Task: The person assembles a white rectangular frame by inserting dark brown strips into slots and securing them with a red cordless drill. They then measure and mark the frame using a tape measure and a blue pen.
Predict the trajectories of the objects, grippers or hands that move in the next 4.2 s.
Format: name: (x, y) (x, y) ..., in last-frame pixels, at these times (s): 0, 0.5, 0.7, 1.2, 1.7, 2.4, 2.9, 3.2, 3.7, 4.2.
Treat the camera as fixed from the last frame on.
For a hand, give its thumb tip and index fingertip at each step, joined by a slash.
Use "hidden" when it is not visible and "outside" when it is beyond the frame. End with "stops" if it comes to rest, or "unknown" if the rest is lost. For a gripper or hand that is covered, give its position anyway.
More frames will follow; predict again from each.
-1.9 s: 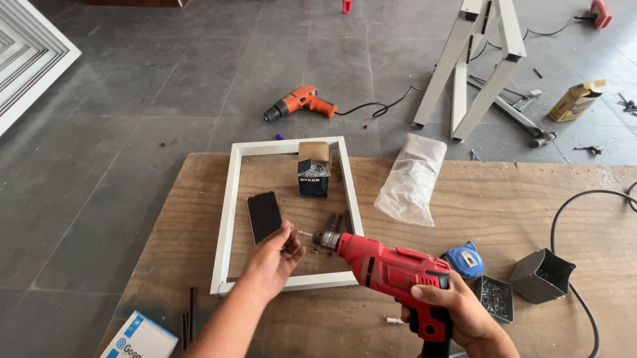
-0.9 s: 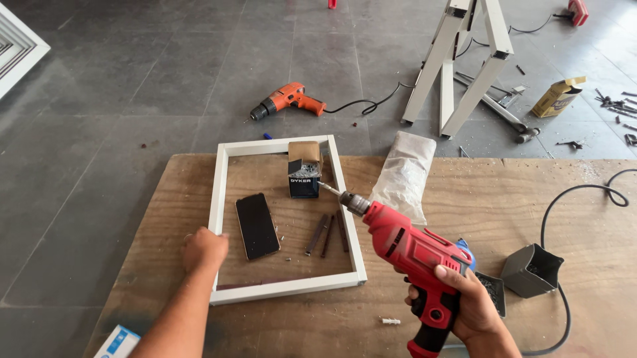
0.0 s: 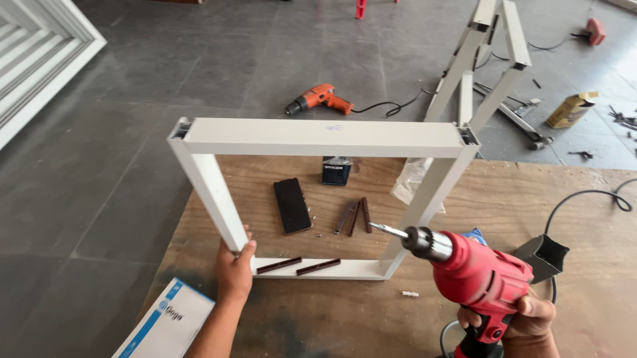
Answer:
red power drill: (480, 278) (476, 282) (473, 280) (463, 279) (463, 277) (476, 279) (501, 282) (532, 280) (569, 257) (550, 247)
white rectangular frame: (320, 199) (326, 222) (325, 217) (329, 215) (320, 208) stops
dark brown strip: (366, 215) (366, 215) (366, 215) (366, 215) (366, 215) (366, 215) (366, 215) (366, 215) (366, 215) (380, 214)
dark brown strip: (354, 219) (354, 219) (354, 219) (354, 219) (354, 219) (354, 219) (348, 228) (342, 252) (360, 221) hidden
left hand: (252, 243)/(245, 228) (252, 250)/(243, 230) (254, 248)/(246, 230) (255, 250)/(250, 235) (249, 263)/(217, 257) (354, 229)/(349, 227) (332, 238)/(331, 231) (327, 261)/(324, 254) (357, 227)/(350, 214) (384, 221)/(382, 206)
right hand: (529, 307)/(477, 260) (524, 308)/(471, 263) (523, 308)/(469, 262) (509, 305)/(457, 260) (507, 300)/(458, 259) (523, 303)/(468, 258) (552, 310)/(487, 268) (576, 322)/(494, 282) (599, 309)/(548, 260) (583, 287)/(538, 249)

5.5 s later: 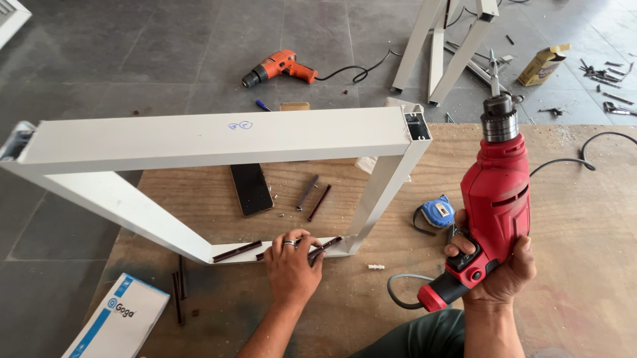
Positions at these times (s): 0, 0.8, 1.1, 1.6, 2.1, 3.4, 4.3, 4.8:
red power drill: (496, 204) (494, 204) (495, 204) (494, 204) (567, 220) (405, 266) (315, 245) (311, 238)
dark brown strip: (325, 248) (321, 246) (320, 245) (320, 243) (318, 244) (309, 248) (293, 251) (294, 251)
left hand: (322, 254)/(315, 245) (304, 270)/(290, 251) (305, 260)/(298, 250) (305, 257)/(297, 250) (302, 257)/(295, 251) (294, 260)/(290, 253) (290, 259)/(285, 253) (290, 259)/(284, 254)
right hand: (525, 247)/(485, 209) (525, 246)/(482, 210) (526, 246)/(482, 211) (527, 246)/(481, 212) (607, 283)/(542, 227) (397, 283)/(408, 254) (284, 251)/(314, 241) (286, 248)/(311, 231)

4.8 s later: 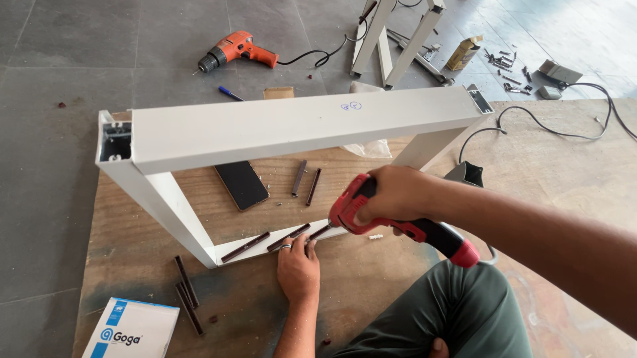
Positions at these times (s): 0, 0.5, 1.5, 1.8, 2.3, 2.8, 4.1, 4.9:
red power drill: (373, 209) (369, 207) (369, 203) (368, 204) (365, 203) (365, 203) (365, 206) (562, 272)
dark brown strip: (320, 231) (321, 232) (321, 231) (321, 231) (321, 231) (320, 232) (322, 231) (334, 226)
right hand: (357, 220)/(366, 203) (351, 214)/(363, 205) (354, 214)/(365, 204) (354, 213)/(366, 205) (352, 214)/(366, 205) (354, 214)/(368, 206) (353, 219)/(364, 206) (551, 278)/(537, 250)

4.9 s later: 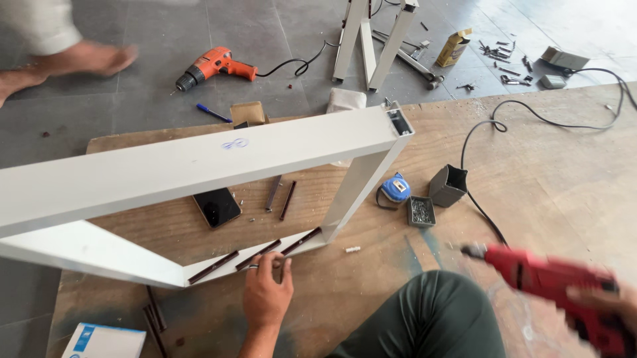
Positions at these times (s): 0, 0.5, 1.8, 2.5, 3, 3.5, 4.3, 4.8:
red power drill: (552, 283) (516, 298) (502, 282) stops
dark brown strip: (302, 241) (317, 231) (304, 238) stops
blue tape measure: (395, 189) (395, 189) (421, 180) (272, 327) (376, 248) (360, 238) stops
left hand: (288, 261)/(280, 255) (319, 232)/(319, 226) (181, 324)/(158, 299) (258, 322)/(260, 324) (201, 288)/(202, 287) (189, 287)/(191, 287) stops
right hand: (528, 293)/(518, 260) (535, 276)/(549, 264) (408, 191)/(438, 173) (294, 346)/(258, 320) (372, 257)/(364, 244) (356, 247)/(350, 238) (353, 241)/(346, 235) (350, 238)/(346, 234)

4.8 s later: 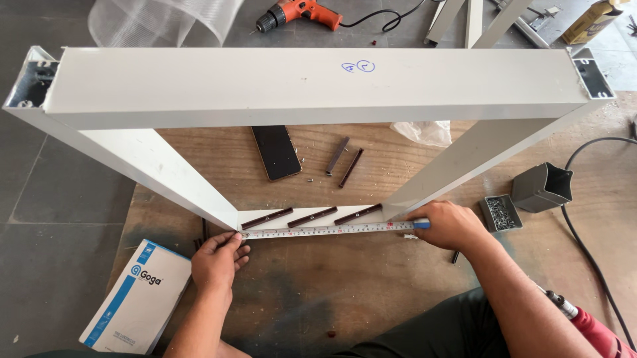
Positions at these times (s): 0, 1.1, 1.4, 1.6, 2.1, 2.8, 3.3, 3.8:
blue tape measure: (421, 225) (422, 223) (420, 223) (420, 223) (419, 223) (415, 225) (411, 225) (408, 225)

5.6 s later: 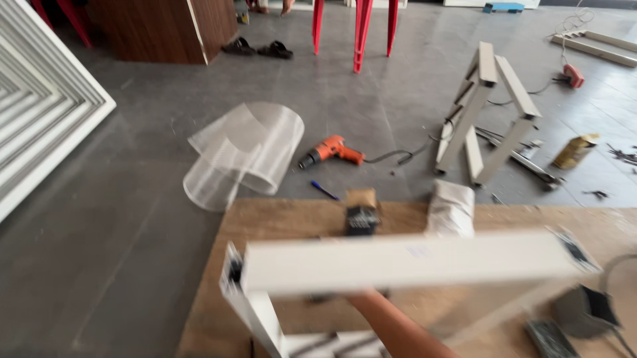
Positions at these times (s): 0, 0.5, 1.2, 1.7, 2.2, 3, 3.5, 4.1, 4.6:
blue tape measure: hidden hidden hidden outside outside outside outside outside (446, 352)
blue pen: (323, 190) (319, 181) (372, 265) outside outside outside outside hidden hidden
right hand: (321, 257)/(320, 245) (320, 181)/(323, 179) (326, 293)/(325, 289) outside outside outside outside outside/(454, 353) outside/(446, 343)

